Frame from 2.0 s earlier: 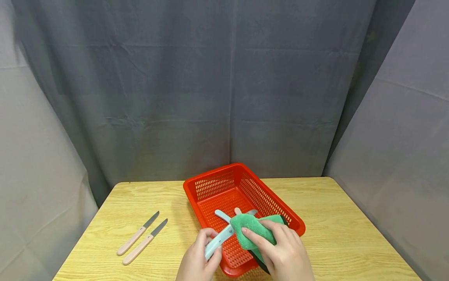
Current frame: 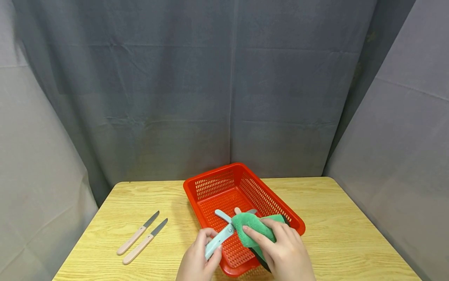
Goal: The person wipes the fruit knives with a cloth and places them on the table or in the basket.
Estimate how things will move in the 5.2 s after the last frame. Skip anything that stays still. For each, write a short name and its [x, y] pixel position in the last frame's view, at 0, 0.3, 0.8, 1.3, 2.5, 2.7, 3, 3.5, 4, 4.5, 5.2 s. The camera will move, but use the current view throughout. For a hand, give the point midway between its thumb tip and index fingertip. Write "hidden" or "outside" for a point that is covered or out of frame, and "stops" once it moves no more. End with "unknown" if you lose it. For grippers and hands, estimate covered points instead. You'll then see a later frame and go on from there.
green cleaning cloth: [257, 230] [257, 230] [266, 226] [278, 221] [273, 221] [273, 221] [267, 224] [256, 230] [261, 228] [270, 223] [259, 229]
right hand: [256, 234] [256, 234] [265, 224] [279, 221] [276, 223] [275, 223] [268, 222] [256, 234] [259, 229] [272, 224] [258, 232]

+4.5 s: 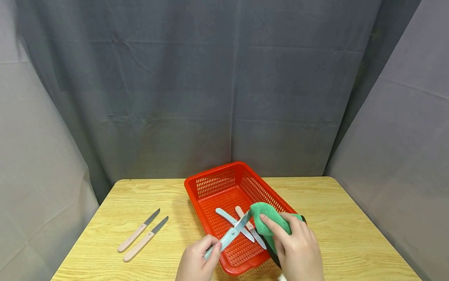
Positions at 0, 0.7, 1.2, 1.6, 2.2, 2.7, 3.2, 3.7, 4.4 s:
green cleaning cloth: [272, 222] [260, 228] [262, 228] [268, 224] [264, 226] [255, 232] [264, 226] [275, 220] [257, 231]
right hand: [274, 223] [260, 231] [260, 230] [269, 223] [265, 226] [255, 236] [263, 226] [277, 222] [257, 234]

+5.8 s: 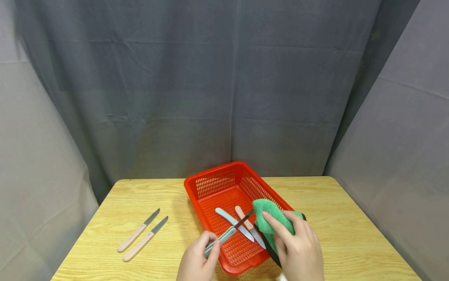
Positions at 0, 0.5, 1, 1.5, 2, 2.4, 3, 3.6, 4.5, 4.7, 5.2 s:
green cleaning cloth: [274, 220] [267, 224] [257, 231] [262, 229] [274, 222] stops
fruit knife with light blue handle: [231, 231] [229, 228] [229, 227] [231, 227] [230, 228] [227, 227] [229, 218] [232, 226] [232, 229] [228, 231] [229, 226]
left hand: [227, 239] [226, 236] [224, 234] [225, 234] [225, 234] [223, 233] [225, 221] [232, 223] [233, 224] [234, 220] [229, 210]
right hand: [276, 222] [269, 225] [256, 235] [259, 230] [275, 223] stops

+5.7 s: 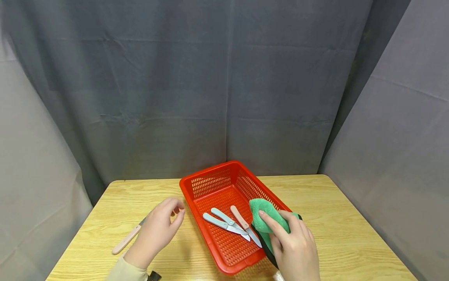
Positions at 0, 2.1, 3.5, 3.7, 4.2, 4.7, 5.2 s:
green cleaning cloth: [270, 220] [271, 221] [264, 224] [259, 225] [248, 228] [245, 225] [251, 218]
fruit knife with pale pink handle: hidden [144, 220] [196, 226] [204, 227] [213, 227] [217, 229] [220, 226]
left hand: [191, 210] [150, 227] [201, 234] [208, 233] [216, 233] stops
right hand: [272, 221] [273, 222] [266, 225] [258, 225] [244, 231] [245, 230] [250, 220]

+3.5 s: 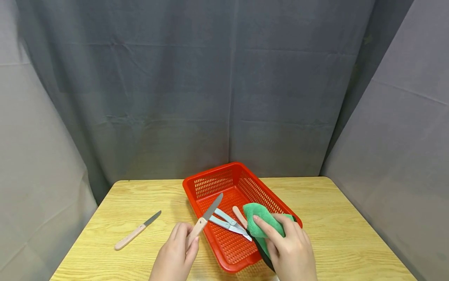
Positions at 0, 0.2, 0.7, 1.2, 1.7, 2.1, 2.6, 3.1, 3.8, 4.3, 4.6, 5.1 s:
green cleaning cloth: [266, 223] [260, 224] [249, 227] [247, 225] [253, 218] [261, 210] [246, 222] [244, 222] [255, 213] [248, 218] [243, 223] [249, 218]
fruit knife with pale pink handle: [200, 224] [207, 225] [216, 225] [220, 227] [223, 225] [224, 224] [219, 225] [220, 227] [223, 225] [219, 223] [218, 226] [223, 224]
left hand: [204, 232] [211, 232] [218, 232] [221, 232] stops
right hand: [267, 224] [260, 224] [246, 230] [247, 230] [252, 220] [261, 211] [245, 226] [243, 226] [255, 214] [246, 220] [242, 229] [248, 221]

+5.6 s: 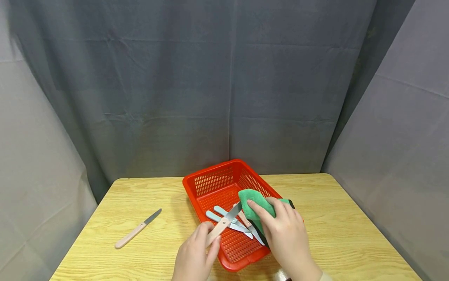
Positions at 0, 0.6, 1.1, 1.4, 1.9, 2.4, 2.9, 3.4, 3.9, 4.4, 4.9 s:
green cleaning cloth: [260, 208] [261, 211] [251, 217] [248, 218] [248, 218] [249, 219] [252, 217] [265, 211] [257, 217] [255, 220] [265, 212]
right hand: [260, 209] [262, 213] [250, 220] [247, 222] [247, 222] [248, 221] [252, 220] [265, 212] [257, 219] [255, 223] [265, 213]

